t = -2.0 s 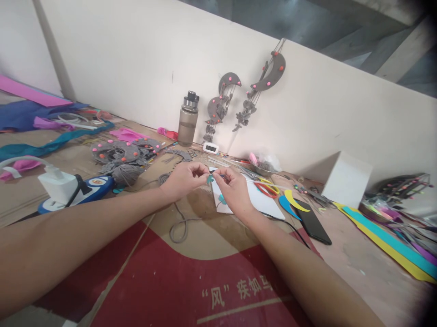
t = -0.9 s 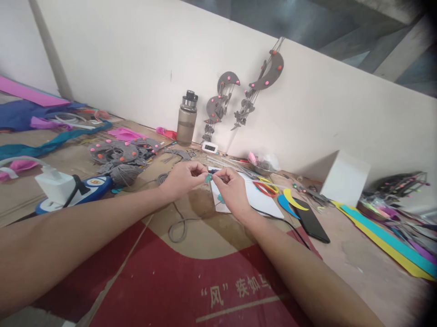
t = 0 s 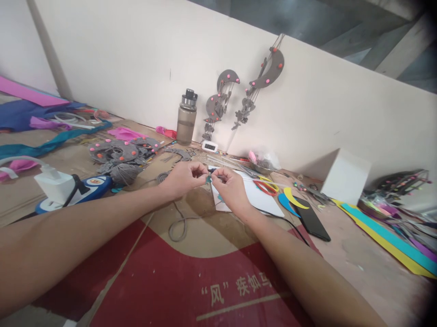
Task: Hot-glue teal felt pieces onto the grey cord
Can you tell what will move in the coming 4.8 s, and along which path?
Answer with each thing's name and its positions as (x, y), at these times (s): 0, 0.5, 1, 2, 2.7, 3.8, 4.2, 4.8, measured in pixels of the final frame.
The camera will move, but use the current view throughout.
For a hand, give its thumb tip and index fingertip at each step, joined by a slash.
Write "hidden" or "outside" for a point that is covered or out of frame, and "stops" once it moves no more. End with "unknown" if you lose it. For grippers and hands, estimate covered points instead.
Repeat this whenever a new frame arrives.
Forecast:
left hand: (208, 178)/(207, 178) (203, 167)/(205, 169) (202, 169)/(203, 173) (202, 162)/(197, 161) (208, 167)/(209, 175) (208, 179)/(207, 180) (208, 176)/(211, 180) (207, 180)/(208, 183)

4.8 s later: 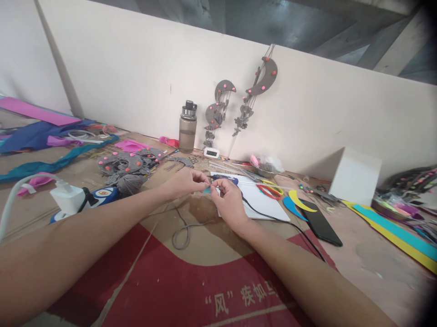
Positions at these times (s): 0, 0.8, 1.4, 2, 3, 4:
teal felt flower: (207, 191) (206, 191) (207, 192) (208, 190) (204, 179) (179, 148)
grey cord: (183, 231) (183, 230) (182, 231) (183, 231) (183, 232) (171, 203)
left hand: (208, 186)/(209, 189) (204, 188)/(208, 188) (203, 189)/(206, 191) (212, 186)/(211, 192) (203, 176)/(203, 180) (178, 146)/(177, 148)
right hand: (214, 188)/(212, 189) (215, 188)/(212, 189) (211, 189)/(209, 191) (215, 185)/(213, 186) (214, 188)/(210, 188) (171, 253)/(162, 247)

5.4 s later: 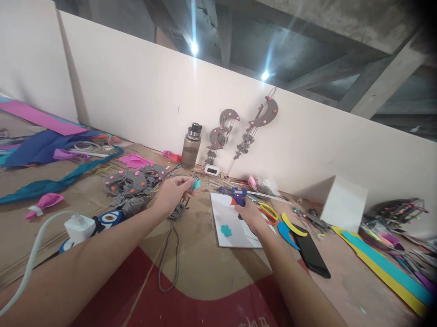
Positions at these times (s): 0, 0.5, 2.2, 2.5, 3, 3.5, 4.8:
teal felt flower: (197, 184) (211, 202) (200, 187) stops
blue hot glue gun: (237, 195) (238, 187) hidden (222, 196) (222, 196) (222, 196) (234, 201)
left hand: (195, 180)/(196, 183) (212, 197)/(209, 198) (200, 187)/(197, 186) stops
right hand: (237, 207)/(236, 205) (220, 203)/(229, 197) unknown

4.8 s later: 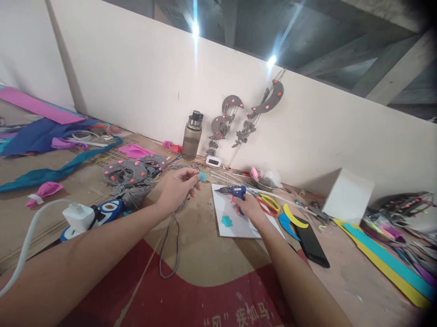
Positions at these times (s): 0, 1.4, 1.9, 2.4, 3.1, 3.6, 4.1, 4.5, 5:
teal felt flower: (202, 177) (208, 183) (208, 185) (208, 184) hidden hidden hidden hidden (210, 188)
grey cord: (171, 240) (171, 244) (171, 245) (171, 245) (175, 252) stops
blue hot glue gun: (236, 192) (240, 203) stops
left hand: (201, 176)/(201, 176) (206, 185)/(207, 184) (208, 186)/(209, 185) (206, 185)/(209, 186) (207, 186)/(208, 188) (207, 185)/(207, 188) stops
right hand: (235, 198)/(237, 202) (210, 186)/(209, 188) (210, 187)/(211, 185) (210, 189)/(210, 191) (213, 186)/(208, 193) (212, 186)/(206, 195) (211, 186)/(208, 196) (212, 185)/(210, 197) (213, 184)/(214, 186)

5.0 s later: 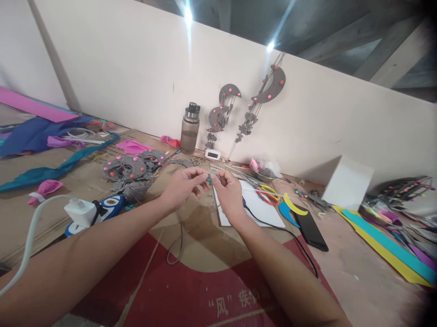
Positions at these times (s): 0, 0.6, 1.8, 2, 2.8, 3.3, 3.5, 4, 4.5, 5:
teal felt flower: (209, 180) (206, 181) (203, 191) stops
left hand: (209, 176)/(210, 178) (206, 174)/(204, 180) (207, 188)/(203, 190) (206, 188)/(203, 192) (206, 187)/(200, 193) (207, 188)/(202, 193) (208, 188)/(203, 193) stops
right hand: (213, 176)/(213, 178) (210, 179)/(209, 181) (208, 189)/(206, 194) (207, 190)/(206, 194) (206, 192)/(206, 196) (206, 192)/(205, 195) (205, 192)/(205, 195) (207, 191)/(207, 196) stops

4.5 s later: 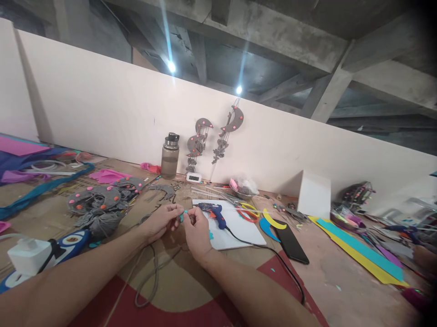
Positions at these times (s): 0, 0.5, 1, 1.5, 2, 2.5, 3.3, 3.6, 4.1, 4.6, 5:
teal felt flower: (182, 217) (184, 216) (183, 217) (182, 218) (183, 214) (183, 214) (173, 198) (174, 202) stops
left hand: (185, 212)/(183, 217) (187, 209)/(185, 216) (186, 211)/(183, 217) (185, 210)/(182, 216) (183, 208)/(183, 215) (185, 208)/(183, 212) (171, 196)/(169, 197) (174, 198)/(173, 201) stops
right hand: (186, 214)/(186, 219) (187, 213)/(187, 219) (186, 214)/(186, 220) (185, 214)/(186, 220) (186, 212)/(188, 218) (186, 212)/(187, 213) (161, 236)/(160, 230) (183, 210)/(183, 214) (193, 210)/(195, 210) (216, 203)/(221, 206) (217, 219)/(221, 221)

